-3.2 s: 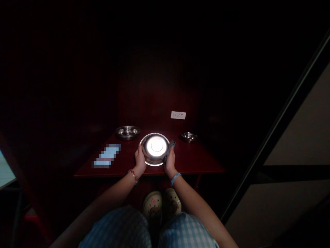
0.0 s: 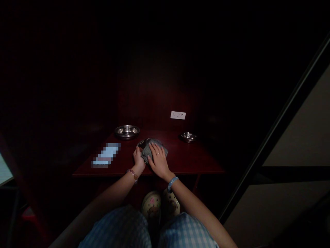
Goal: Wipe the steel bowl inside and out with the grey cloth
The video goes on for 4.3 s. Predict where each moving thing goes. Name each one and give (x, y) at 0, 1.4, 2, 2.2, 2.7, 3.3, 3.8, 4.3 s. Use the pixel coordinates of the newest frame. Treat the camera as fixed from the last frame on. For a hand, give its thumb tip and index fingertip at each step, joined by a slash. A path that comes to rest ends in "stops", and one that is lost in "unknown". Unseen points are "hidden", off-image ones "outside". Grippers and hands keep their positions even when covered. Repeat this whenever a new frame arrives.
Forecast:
large steel bowl: (150, 149) (154, 147) (162, 141) (160, 142) (154, 142) stops
grey cloth: (154, 149) (160, 146) (171, 150) (168, 152) (162, 155) (169, 152) (173, 151) (188, 144)
left hand: (139, 145)/(141, 150) (140, 142)/(150, 141) (143, 142)/(141, 144) (150, 143)/(146, 141) (147, 147)/(148, 146) stops
right hand: (149, 157)/(149, 144) (160, 154)/(152, 141) (172, 147)/(180, 142) (170, 147)/(174, 143) (164, 148)/(162, 147) (172, 146)/(168, 146) (178, 148)/(174, 146) (193, 143)/(192, 139)

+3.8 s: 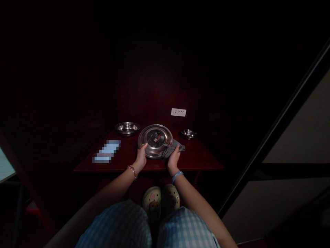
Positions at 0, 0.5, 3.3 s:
grey cloth: (173, 148) (188, 141) (162, 143)
right hand: (178, 145)/(174, 143) (194, 140)/(192, 136) (151, 150)/(149, 141)

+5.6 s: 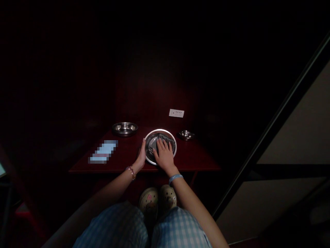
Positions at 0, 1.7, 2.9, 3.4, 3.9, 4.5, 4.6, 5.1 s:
large steel bowl: hidden (157, 144) (161, 148) (159, 146) (156, 144) (151, 141) stops
grey cloth: (161, 144) (167, 146) (168, 145) (159, 147) (155, 150) (153, 147) (162, 141) (177, 138)
right hand: (154, 149)/(157, 140) (156, 149)/(159, 153) (156, 148)/(159, 141) (150, 154)/(149, 149) (145, 161)/(147, 153) (158, 144)/(154, 142) (169, 138)/(166, 135) (177, 142)/(178, 134)

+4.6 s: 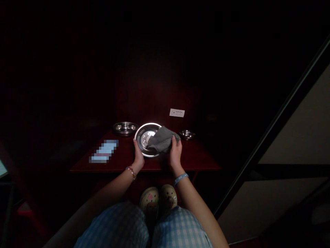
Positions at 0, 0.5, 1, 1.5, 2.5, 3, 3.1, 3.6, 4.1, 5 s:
large steel bowl: (151, 140) (152, 141) (152, 139) (155, 142) (158, 138) (154, 137) (153, 137) (146, 136) stops
grey cloth: (162, 141) (178, 137) (165, 139) (165, 148) (162, 150) (161, 150) (161, 150) (162, 151) (162, 152) (164, 153)
left hand: (134, 139)/(143, 136) (135, 139)/(142, 136) (135, 140)/(143, 135) (139, 138)/(145, 135) (153, 145)/(154, 144) unknown
right hand: (170, 138)/(167, 135) (177, 141)/(178, 134) (165, 144)/(163, 139) (163, 146)/(164, 145) (161, 145)/(159, 144) (162, 143)/(157, 142) (162, 143)/(157, 142) (173, 146)/(164, 143) (173, 146)/(163, 144) (174, 146)/(166, 145)

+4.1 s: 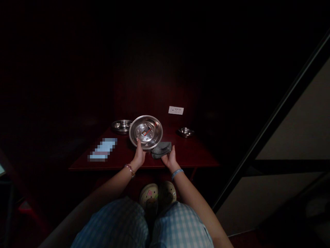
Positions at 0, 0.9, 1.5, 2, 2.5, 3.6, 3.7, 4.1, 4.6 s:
large steel bowl: (146, 132) (146, 132) (147, 132) (156, 136) (157, 138) (152, 136) stops
left hand: (138, 138)/(146, 134) (139, 138)/(147, 137) (140, 138)/(147, 135) (147, 138)/(154, 139) (150, 140)/(153, 140) (145, 139)/(150, 138) stops
right hand: (173, 143)/(163, 142) (174, 144)/(165, 143) (172, 145)/(164, 143) (173, 146)/(166, 142) (177, 145)/(171, 142) (168, 141)/(163, 139) (166, 140)/(163, 138) (164, 142)/(159, 141) (161, 143)/(159, 140)

